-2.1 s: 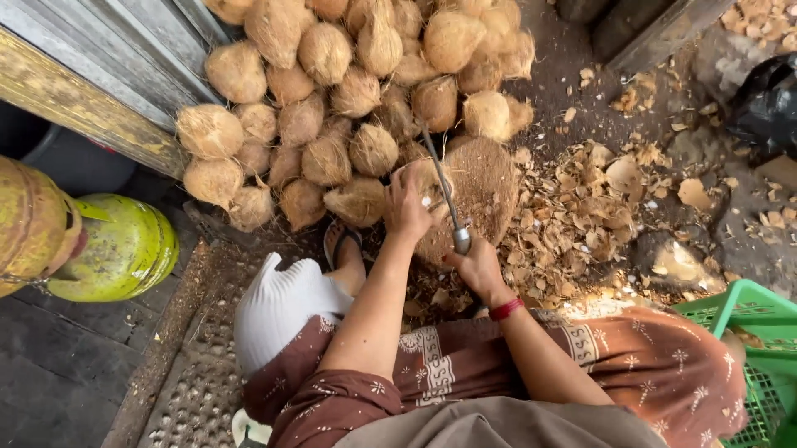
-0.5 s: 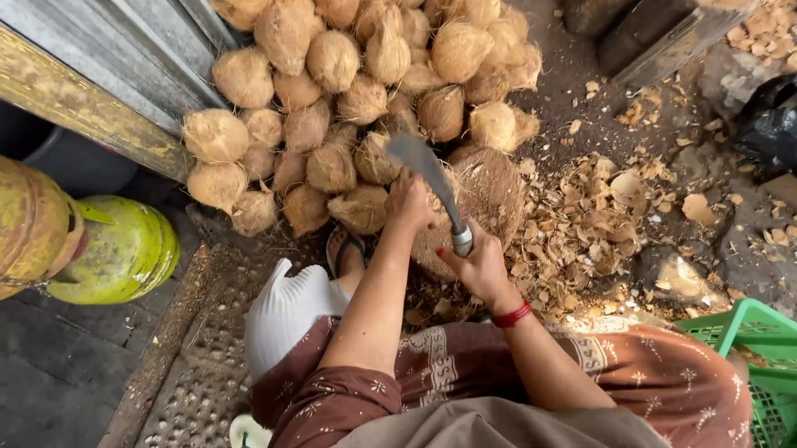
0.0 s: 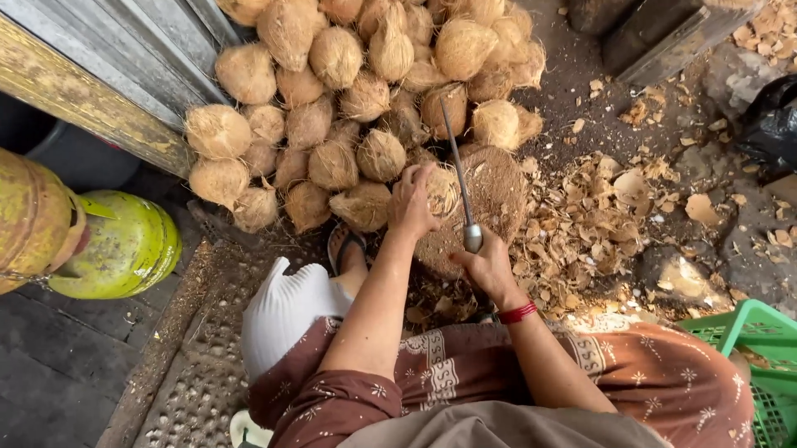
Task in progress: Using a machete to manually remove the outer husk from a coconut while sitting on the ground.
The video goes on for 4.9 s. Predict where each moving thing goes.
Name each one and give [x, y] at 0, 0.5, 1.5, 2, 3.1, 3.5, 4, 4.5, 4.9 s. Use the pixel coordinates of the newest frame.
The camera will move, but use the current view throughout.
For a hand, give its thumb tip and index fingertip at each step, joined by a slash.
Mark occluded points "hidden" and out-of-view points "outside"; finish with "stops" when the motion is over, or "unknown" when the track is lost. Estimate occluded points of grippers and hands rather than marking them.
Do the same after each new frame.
curved machete: [463, 189] [474, 196] [476, 206] [479, 209] [477, 195] [464, 210] [470, 217] [471, 211] [488, 188]
left hand: [435, 224]/[434, 167] [436, 224]/[436, 167] [454, 221]/[448, 177] [453, 221]/[442, 174] [450, 222]/[437, 169] [450, 222]/[438, 170] [450, 221]/[435, 169] [448, 221]/[436, 164] [445, 208]/[424, 167]
right hand: [454, 256]/[465, 248] [451, 252]/[459, 247] [462, 255]/[468, 248] [458, 258]/[466, 257] [459, 253]/[466, 252] [450, 264]/[456, 262] [457, 264]/[461, 260] [454, 261]/[461, 260] [472, 243]/[481, 235]

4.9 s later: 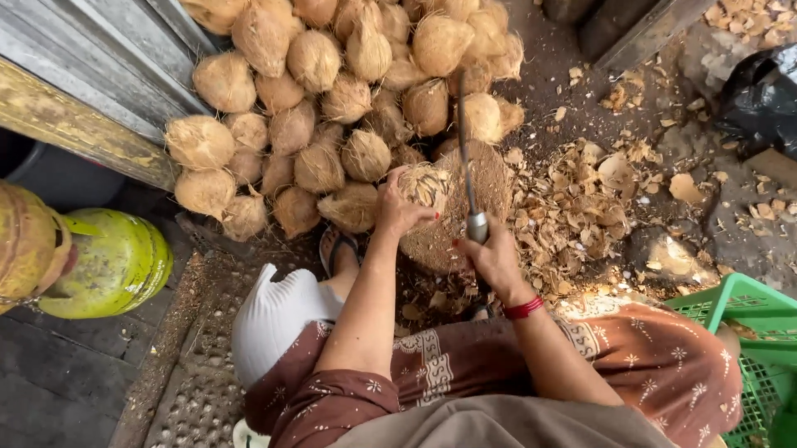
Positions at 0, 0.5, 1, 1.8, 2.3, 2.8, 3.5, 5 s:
curved machete: [470, 184] [475, 175] [481, 169] [448, 210] [449, 199] [490, 170] [455, 196] [489, 190]
coconut: [422, 189] [423, 195] [421, 193] [420, 188] [419, 194] [416, 190] [424, 193] [440, 193]
left hand: [429, 207]/[406, 167] [437, 221]/[411, 175] [436, 220]/[410, 175] [432, 219]/[418, 166] [424, 221]/[413, 167] [440, 214]/[404, 168] [434, 224]/[418, 170] [458, 222]/[434, 165]
right hand: [458, 240]/[465, 232] [451, 240]/[459, 230] [450, 240]/[459, 233] [449, 244]/[454, 237] [439, 247]/[447, 244] [463, 230]/[472, 221] [458, 249]/[460, 238] [473, 248]/[479, 237]

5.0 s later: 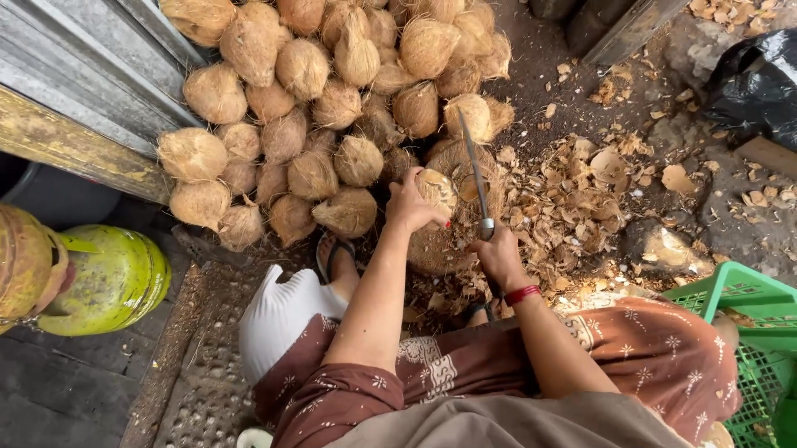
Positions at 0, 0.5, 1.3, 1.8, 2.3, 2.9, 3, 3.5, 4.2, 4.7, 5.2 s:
curved machete: [479, 189] [450, 194] [481, 202] [457, 204] [464, 216] [467, 206] [468, 207] [451, 194] [456, 205] [460, 204] [421, 201]
coconut: [431, 194] [424, 186] [431, 196] [424, 197] [434, 205] [424, 195] [422, 199] [426, 196] [424, 199] [413, 196] [416, 193]
left hand: [450, 222]/[424, 167] [449, 224]/[427, 173] [441, 217]/[422, 175] [437, 225]/[408, 178] [446, 226]/[432, 179] [435, 226]/[424, 172] [431, 227]/[419, 170] [431, 224]/[416, 167] [424, 224]/[417, 169] [430, 222]/[392, 173] [429, 219]/[390, 179]
right hand: [466, 247]/[472, 236] [449, 261]/[457, 248] [462, 254]/[468, 249] [453, 257]/[459, 247] [452, 259]/[458, 252] [456, 264]/[460, 260] [459, 262]/[464, 253] [446, 254]/[453, 246] [440, 247]/[445, 237] [456, 255]/[463, 251] [442, 254]/[446, 243]

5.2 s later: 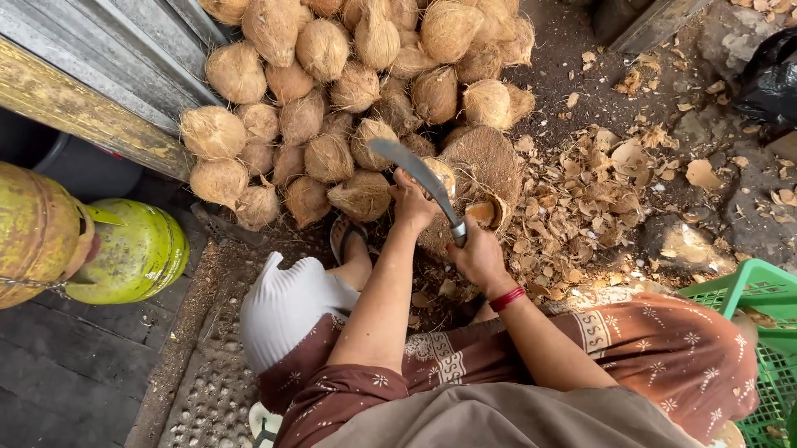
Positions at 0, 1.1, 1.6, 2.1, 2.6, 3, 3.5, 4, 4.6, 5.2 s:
curved machete: [436, 190] [459, 180] [446, 185] [457, 185] [457, 186] [446, 183] [458, 225] [488, 206] [484, 190] [498, 176]
coconut: [431, 182] [433, 186] [435, 189] [433, 191] [430, 183] [427, 181] [420, 180] [432, 196] [445, 186] [447, 179]
left hand: [443, 208]/[405, 167] [445, 218]/[417, 167] [441, 217]/[419, 164] [437, 219]/[420, 166] [452, 208]/[407, 169] [446, 208]/[405, 168] [435, 203]/[399, 175] [450, 214]/[415, 164] [456, 211]/[447, 158] [458, 209]/[448, 159]
right hand: [454, 244]/[459, 233] [458, 243]/[467, 235] [459, 241]/[466, 231] [460, 241]/[465, 234] [455, 246]/[461, 238] [452, 243]/[457, 236] [449, 280]/[454, 279] [477, 252]/[485, 243] [470, 246]/[478, 237] [476, 238]/[480, 232]

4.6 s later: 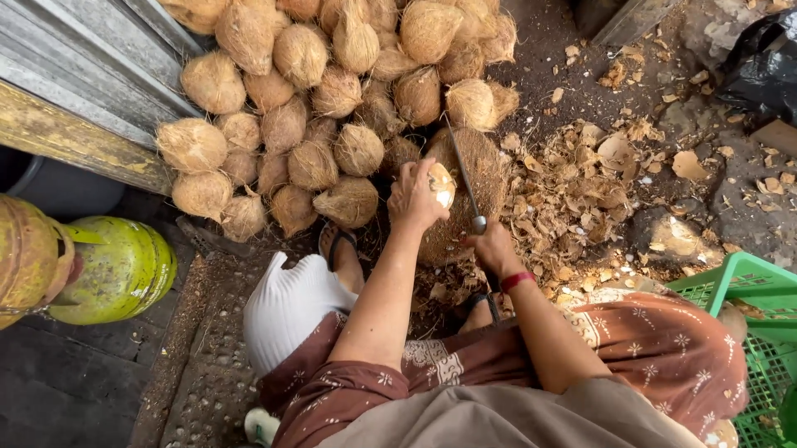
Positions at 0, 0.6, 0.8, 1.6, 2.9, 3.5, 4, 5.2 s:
curved machete: [470, 190] [483, 176] [494, 185] [466, 174] [476, 163] [458, 182] [464, 188] [461, 214]
left hand: [443, 213]/[431, 160] [445, 211]/[432, 161] [447, 209]/[431, 159] [446, 211]/[433, 157] [447, 211]/[419, 165] [441, 210]/[426, 162] [439, 205]/[414, 159] [434, 219]/[425, 160]
right hand: [458, 247]/[466, 237] [464, 239]/[468, 232] [460, 221]/[468, 214] [458, 233]/[465, 224] [465, 223]/[471, 210] [454, 240]/[460, 229] [454, 240]/[460, 231] [452, 261]/[459, 264]

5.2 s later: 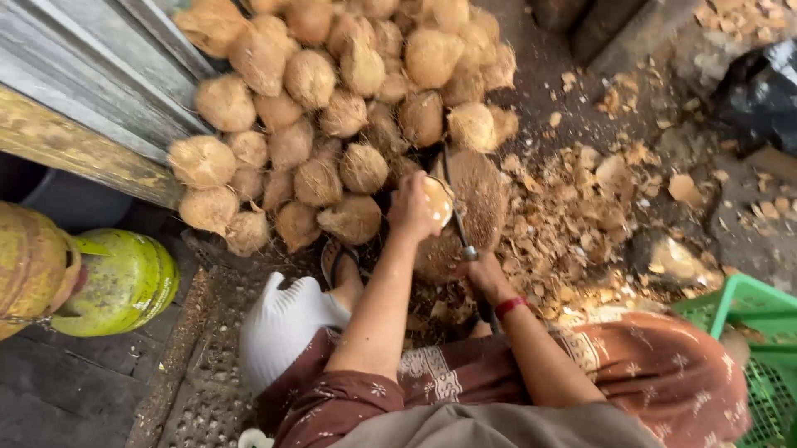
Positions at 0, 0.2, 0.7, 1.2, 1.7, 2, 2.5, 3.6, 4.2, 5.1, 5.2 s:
curved machete: [458, 221] [470, 174] [457, 174] [473, 202] [449, 206] [463, 177] [450, 185] [485, 214] [462, 200] [447, 196] [455, 184]
left hand: [432, 227]/[422, 170] [436, 214]/[432, 163] [439, 221]/[435, 171] [435, 214]/[409, 171] [439, 221]/[422, 170] [435, 222]/[424, 170] [441, 221]/[439, 169] [445, 209]/[430, 169] [445, 204]/[413, 168] [442, 220]/[426, 180] [440, 221]/[429, 182]
right hand: [451, 268]/[457, 271] [456, 225]/[465, 219] [452, 234]/[462, 228] [461, 257]/[469, 254] [449, 241]/[454, 235] [453, 239]/[459, 230] [449, 241]/[456, 234] [465, 235]/[473, 230] [456, 253]/[461, 248] [448, 257]/[458, 252] [450, 244]/[457, 238]

